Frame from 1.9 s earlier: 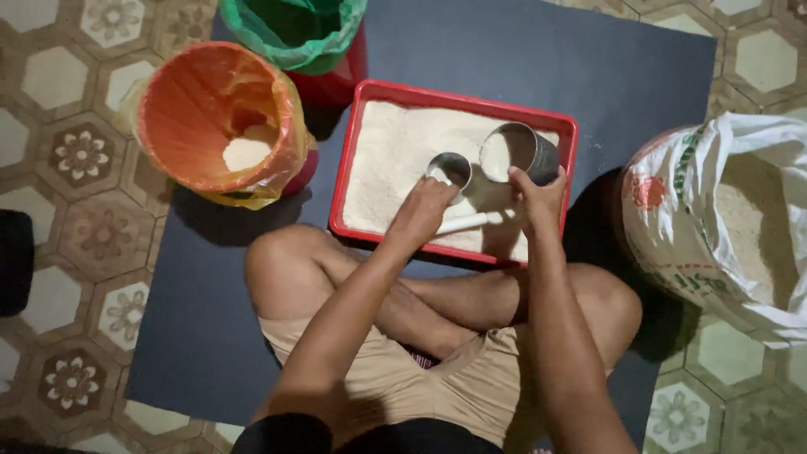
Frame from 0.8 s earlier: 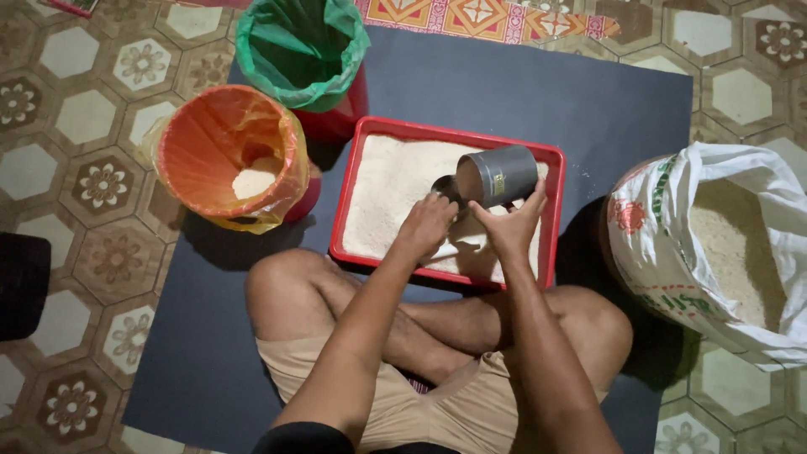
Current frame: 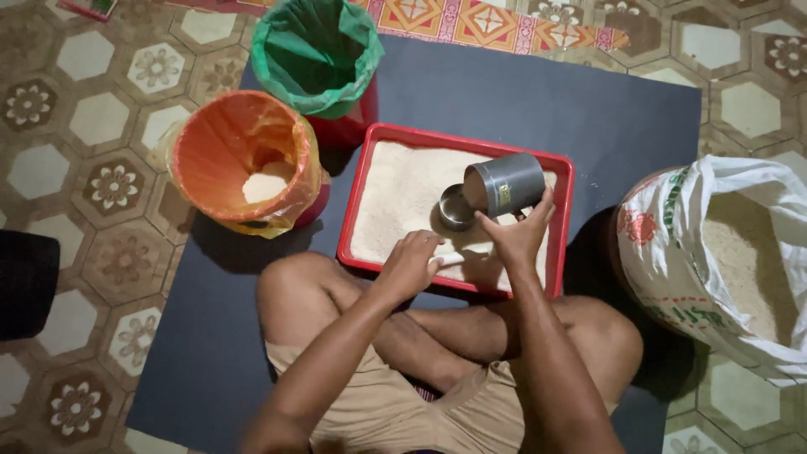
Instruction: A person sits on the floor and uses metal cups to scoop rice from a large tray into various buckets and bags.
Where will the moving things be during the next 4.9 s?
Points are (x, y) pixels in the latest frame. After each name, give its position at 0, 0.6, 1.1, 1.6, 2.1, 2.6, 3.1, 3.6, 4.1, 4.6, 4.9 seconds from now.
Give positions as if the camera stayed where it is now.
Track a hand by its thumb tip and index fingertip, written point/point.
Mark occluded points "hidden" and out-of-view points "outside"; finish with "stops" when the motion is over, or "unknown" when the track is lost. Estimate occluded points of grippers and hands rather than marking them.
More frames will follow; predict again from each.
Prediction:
white plastic tube: (449, 259) (440, 261) (437, 242) (432, 225) (425, 217) stops
left hand: (441, 262)/(444, 242) (437, 266)/(442, 250) (423, 246)/(432, 228) (420, 241)/(421, 220) stops

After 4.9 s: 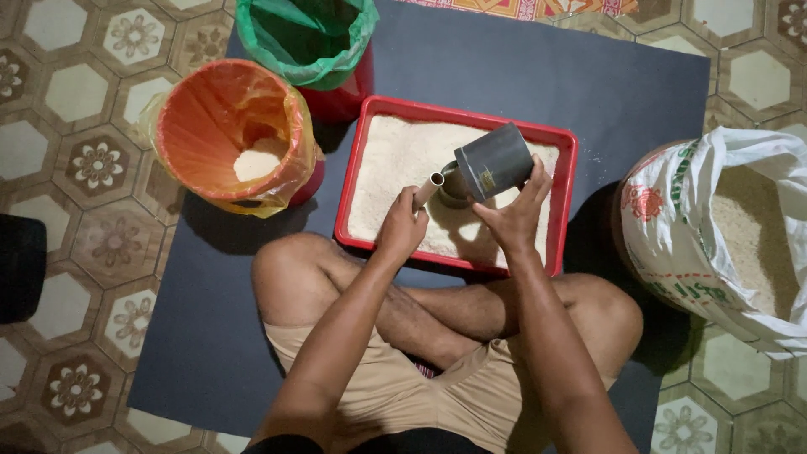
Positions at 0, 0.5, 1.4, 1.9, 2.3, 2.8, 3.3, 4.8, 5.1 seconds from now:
large dark metal mug: (493, 161) (488, 165) (496, 166) (517, 197) (524, 201) (516, 165) (498, 154) (520, 196) (519, 195)
left hand: (422, 214)/(418, 193) (422, 216)/(419, 193) (423, 217)/(420, 195) (423, 218)/(419, 196) (426, 212)/(422, 192) (427, 213)/(421, 190) (428, 210)/(422, 192) (434, 211)/(425, 183) (439, 213)/(434, 183)
right hand: (478, 206)/(538, 152) (474, 208)/(531, 154) (481, 213)/(540, 160) (491, 223)/(550, 185) (499, 214)/(545, 192) (489, 193)/(558, 152) (482, 195)/(534, 145) (491, 217)/(559, 191) (489, 217)/(558, 191)

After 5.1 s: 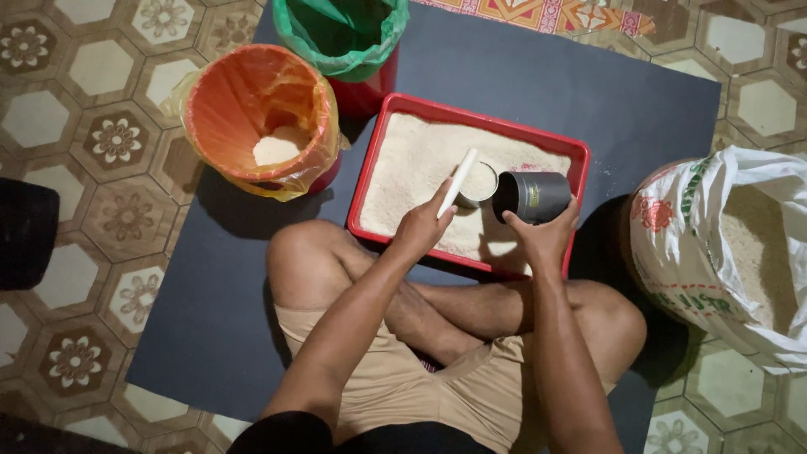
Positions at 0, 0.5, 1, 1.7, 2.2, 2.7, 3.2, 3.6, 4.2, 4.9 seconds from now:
large dark metal mug: (532, 197) (531, 197) (535, 195) (530, 194) (552, 183) (562, 175) (567, 180) (562, 181) (538, 197) (530, 199)
small steel cup: (475, 183) (475, 183) (475, 183) (475, 183) (475, 183) (475, 183) (482, 178) (442, 148) (259, 109) (257, 108)
white plastic tube: (456, 183) (464, 190) (479, 210) (460, 186) (465, 234) (465, 243) (454, 244) stops
left hand: (454, 210)/(449, 181) (457, 215)/(458, 185) (466, 229)/(474, 205) (454, 208)/(453, 184) (453, 242)/(455, 225) (458, 245)/(445, 214) (500, 196)/(473, 154) (473, 161)/(422, 123) (241, 82)/(193, 88) (216, 88)/(212, 86)
right hand: (501, 217)/(570, 194) (502, 217)/(568, 192) (504, 214)/(571, 190) (500, 213)/(567, 189) (519, 216)/(590, 187) (524, 208)/(601, 186) (531, 212)/(607, 185) (524, 206)/(600, 186) (507, 215)/(577, 187) (508, 202)/(566, 181)

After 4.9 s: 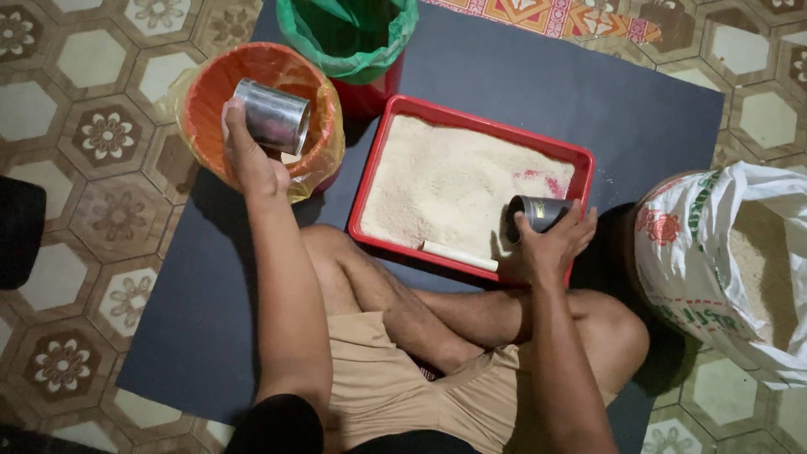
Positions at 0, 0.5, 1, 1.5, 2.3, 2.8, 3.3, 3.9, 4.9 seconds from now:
small steel cup: (270, 117) (275, 114) (280, 115) (291, 107) (420, 196) (436, 207) (440, 201) stops
left hand: (231, 98)/(226, 94) (243, 91)/(222, 88) (257, 94)/(227, 91) (265, 83)/(239, 76) (423, 177)/(396, 171) (442, 202)/(411, 182) (449, 229)/(425, 177) (456, 223)/(417, 177) (456, 220)/(416, 184)
right hand: (517, 217)/(577, 199) (547, 232)/(534, 228) (557, 227)/(548, 221) (552, 230)/(539, 225) (550, 222)/(548, 213) (554, 223)/(548, 213) (557, 225)/(556, 214) (554, 230)/(544, 215) (551, 230)/(545, 220)

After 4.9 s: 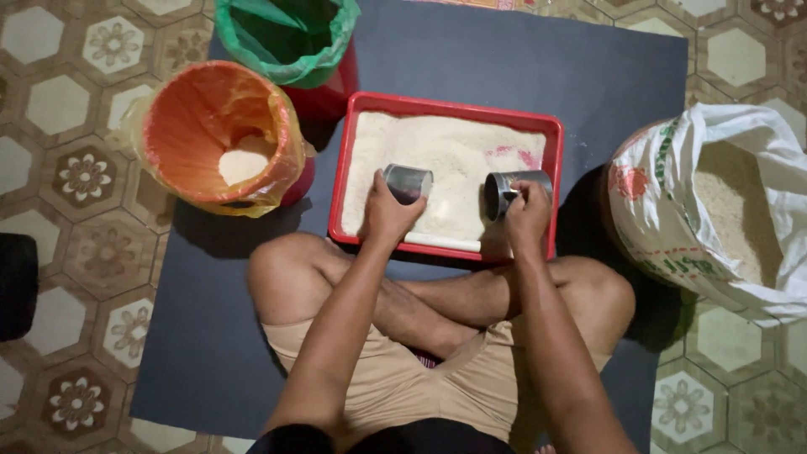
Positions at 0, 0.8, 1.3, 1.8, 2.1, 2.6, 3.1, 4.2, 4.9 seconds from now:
large dark metal mug: (517, 194) (515, 188) (526, 170) (460, 151) (451, 168) (488, 181) (491, 171) (483, 155) (481, 160)
small steel cup: (407, 184) (421, 183) (379, 179) (391, 183) (407, 181) (416, 178) (430, 185) (434, 179) (434, 179)
left hand: (424, 203)/(380, 173) (422, 190)/(391, 179) (403, 190)/(354, 179) (414, 202)/(370, 170) (431, 201)/(387, 169) (438, 204)/(427, 190) (435, 205)/(439, 204) (419, 223)/(421, 193) (417, 243)/(412, 235)
right hand: (520, 199)/(512, 189) (486, 199)/(523, 180) (508, 188)/(548, 159) (449, 184)/(474, 137) (443, 197)/(469, 153) (492, 189)/(524, 197) (473, 187)/(527, 177) (460, 187)/(522, 152) (459, 194)/(518, 154)

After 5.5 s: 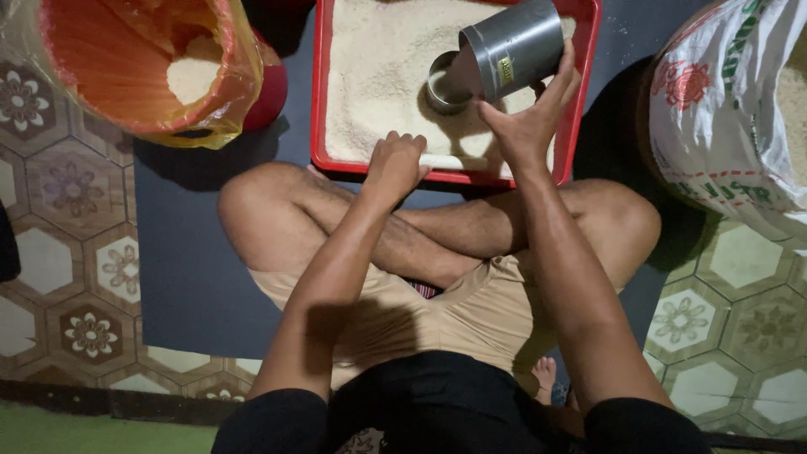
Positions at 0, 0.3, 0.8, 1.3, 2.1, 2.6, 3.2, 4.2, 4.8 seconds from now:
large dark metal mug: (511, 49) (513, 48) (512, 46) (501, 43) (525, 119) (532, 97) (498, 42) (523, 68) (527, 72)
white plastic tube: (432, 161) (432, 146) (429, 116) (420, 96) (408, 77) (410, 74) (406, 80) (412, 91) (409, 77)
left hand: (424, 166)/(417, 152) (413, 149)/(414, 143) (403, 139)/(404, 119) (409, 125)/(403, 95) (401, 118)/(395, 89) (403, 118)/(396, 94) (409, 119)/(399, 99) (408, 124)/(402, 99) (410, 114)/(397, 93)
right hand: (479, 98)/(567, 43) (484, 103)/(569, 45) (481, 98)/(569, 43) (478, 104)/(554, 50) (493, 151)/(556, 90) (504, 126)/(586, 79) (475, 104)/(555, 35) (494, 112)/(581, 51) (496, 108)/(583, 63)

